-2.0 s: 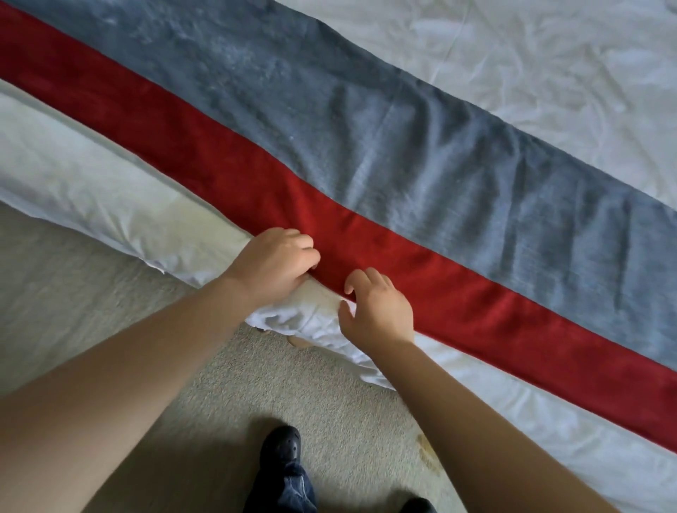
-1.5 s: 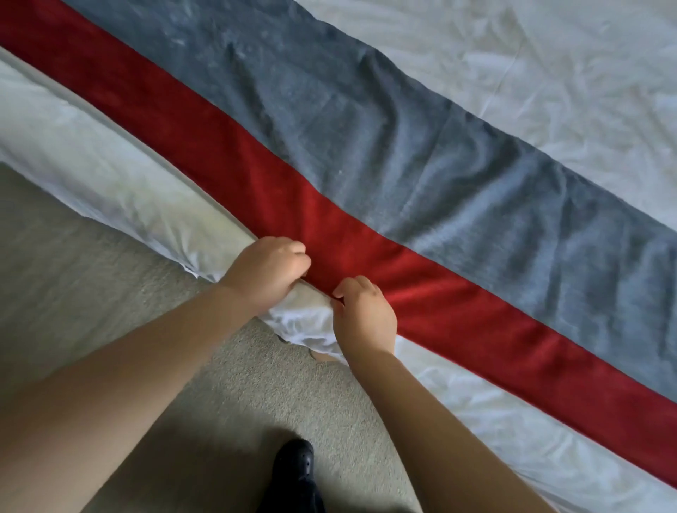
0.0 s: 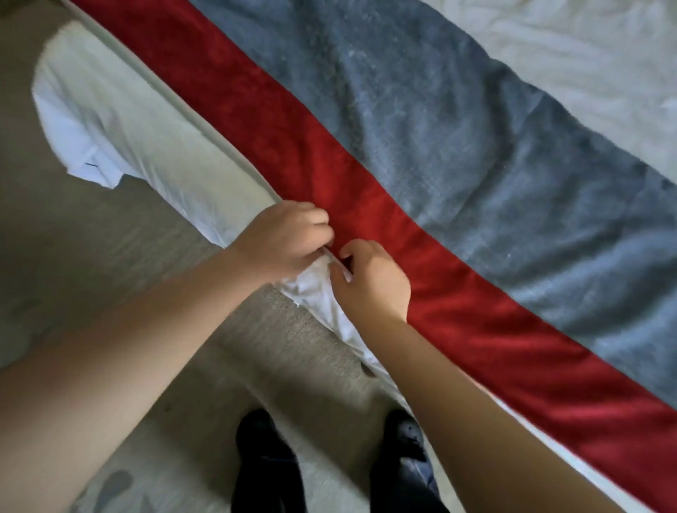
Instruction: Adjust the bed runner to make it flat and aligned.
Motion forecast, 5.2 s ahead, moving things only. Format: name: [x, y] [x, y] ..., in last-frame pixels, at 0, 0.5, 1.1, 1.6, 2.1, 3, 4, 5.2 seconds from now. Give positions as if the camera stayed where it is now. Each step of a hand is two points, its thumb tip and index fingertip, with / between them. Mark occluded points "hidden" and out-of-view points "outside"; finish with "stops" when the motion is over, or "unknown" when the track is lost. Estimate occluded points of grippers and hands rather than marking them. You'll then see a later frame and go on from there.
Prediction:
blue-gray bed runner with red stripe: [444, 206] [431, 193] [446, 185] [429, 184] [380, 154] [357, 128] [215, 24] outside
left hand: [313, 245]/[320, 244] [285, 226]/[295, 228] [245, 200]/[263, 199] [223, 176]/[233, 183] [173, 133]/[182, 138] [126, 121]/[133, 119] [61, 43]/[66, 41] outside/[37, 3]
right hand: [335, 260]/[341, 254] [311, 254]/[319, 247] [280, 226]/[290, 216] [281, 223]/[273, 214] [225, 176]/[228, 172] [208, 169]/[201, 162] [109, 88]/[131, 90] [65, 44]/[75, 42]

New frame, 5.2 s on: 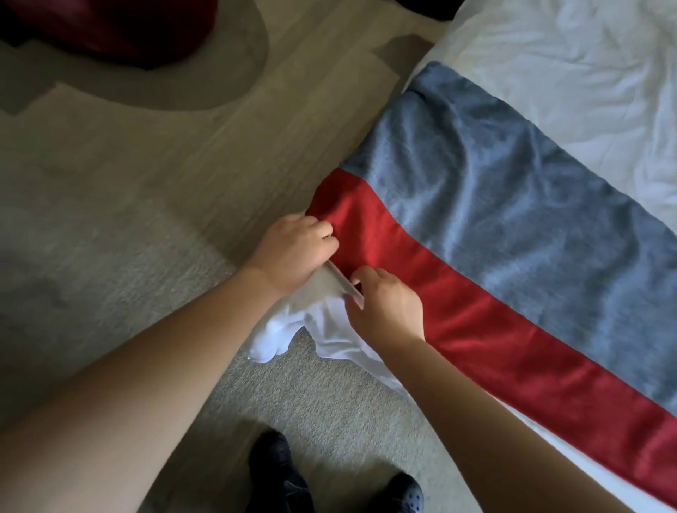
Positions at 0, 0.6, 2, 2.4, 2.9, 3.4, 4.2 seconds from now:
blue-gray bed runner with red stripe: [518, 275] [501, 252] [544, 276] [529, 256] [522, 243] [517, 261] [433, 219]
left hand: [311, 250]/[317, 251] [306, 203]/[302, 190] [500, 160]/[496, 155] [449, 196]/[430, 182] [392, 164]/[387, 143] [413, 201]/[400, 187] [242, 153]/[248, 145]
right hand: [352, 292]/[354, 284] [373, 179]/[355, 166] [484, 148]/[475, 151] [466, 136]/[438, 137] [476, 122]/[465, 110] [454, 133]/[430, 133] [350, 78]/[337, 75]

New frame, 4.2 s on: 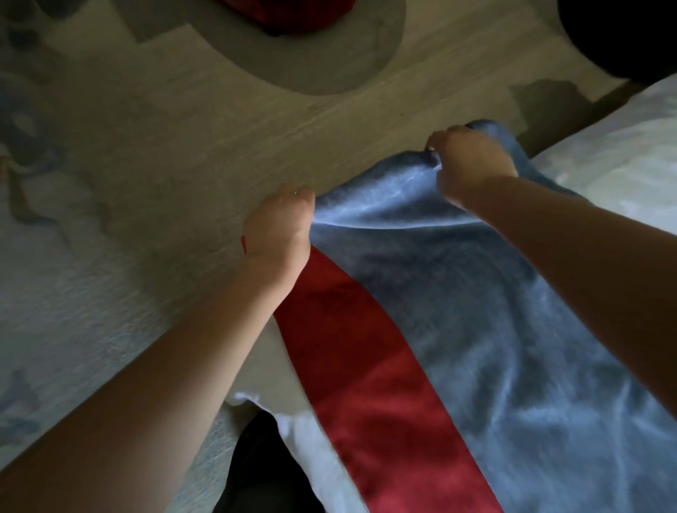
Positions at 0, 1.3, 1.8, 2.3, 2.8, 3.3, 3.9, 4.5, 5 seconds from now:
blue-gray bed runner with red stripe: [476, 349] [503, 398] [517, 448] [562, 502] outside outside [549, 456] [532, 428] [532, 447]
left hand: [283, 211]/[296, 200] [292, 371]/[297, 367] [294, 436]/[301, 427] [293, 459]/[305, 477] [543, 492]/[539, 425] [635, 326]/[602, 300] [559, 209]/[571, 212] [575, 190]/[572, 192] [610, 244]/[610, 244]
right hand: [448, 164]/[436, 151] [323, 395]/[322, 387] [334, 488]/[339, 467] outside [507, 475]/[533, 447] [655, 370]/[662, 349] [652, 284]/[639, 289] [637, 271]/[633, 266] [661, 319]/[657, 321]

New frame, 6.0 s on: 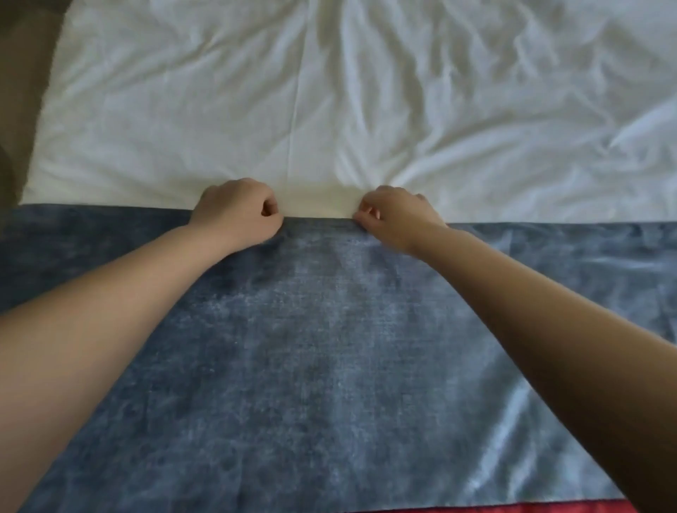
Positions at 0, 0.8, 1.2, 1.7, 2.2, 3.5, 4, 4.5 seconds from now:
blue-gray bed runner with red stripe: [370, 381] [470, 380] [478, 379] [499, 382] [499, 382] [530, 389] [612, 394] outside
left hand: [277, 212]/[274, 220] [405, 221]/[395, 221] [413, 215]/[411, 219] [435, 205]/[415, 200] [485, 380]/[449, 334] outside outside outside
right hand: [356, 210]/[361, 219] [493, 218]/[485, 222] [500, 219]/[499, 221] [522, 220]/[529, 204] [544, 370]/[548, 327] outside outside outside

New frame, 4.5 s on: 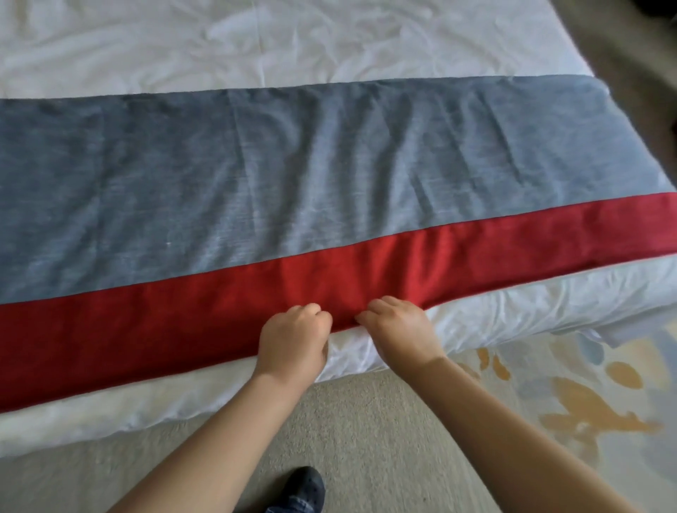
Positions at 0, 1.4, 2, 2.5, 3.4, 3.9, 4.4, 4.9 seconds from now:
blue-gray bed runner with red stripe: [296, 212] [367, 212] [387, 215] [398, 218] [429, 210] [406, 228] stops
left hand: [308, 354]/[314, 348] [490, 288]/[487, 282] [556, 276]/[553, 276] [604, 263]/[596, 265] [676, 271]/outside outside [645, 71]/[601, 63] [401, 65]/[370, 70]
right hand: [382, 344]/[370, 338] [527, 291]/[524, 287] [609, 272]/[600, 270] [651, 256]/[632, 253] outside outside [656, 83]/[647, 62] [433, 82]/[429, 68]

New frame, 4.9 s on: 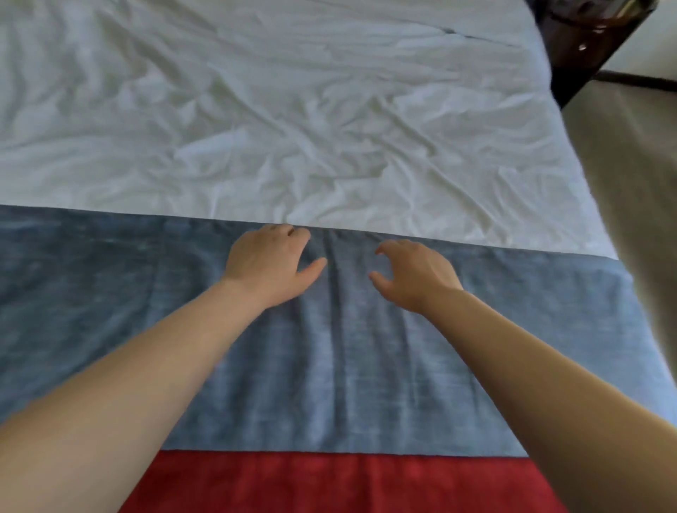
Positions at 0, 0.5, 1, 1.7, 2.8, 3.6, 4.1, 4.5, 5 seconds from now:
blue-gray bed runner with red stripe: [296, 370] [227, 349] [201, 347] [192, 350] [125, 424] [178, 361] [225, 363] stops
left hand: [322, 257]/[301, 243] [161, 218]/[180, 215] [161, 215]/[169, 218] [142, 207]/[149, 208] outside outside outside [157, 268]/[161, 256] [182, 241]/[192, 221]
right hand: [369, 270]/[376, 245] [290, 228]/[284, 228] [283, 223]/[281, 225] [281, 221]/[288, 219] outside outside [71, 508]/[99, 504] [222, 271]/[230, 259] [255, 253]/[261, 228]

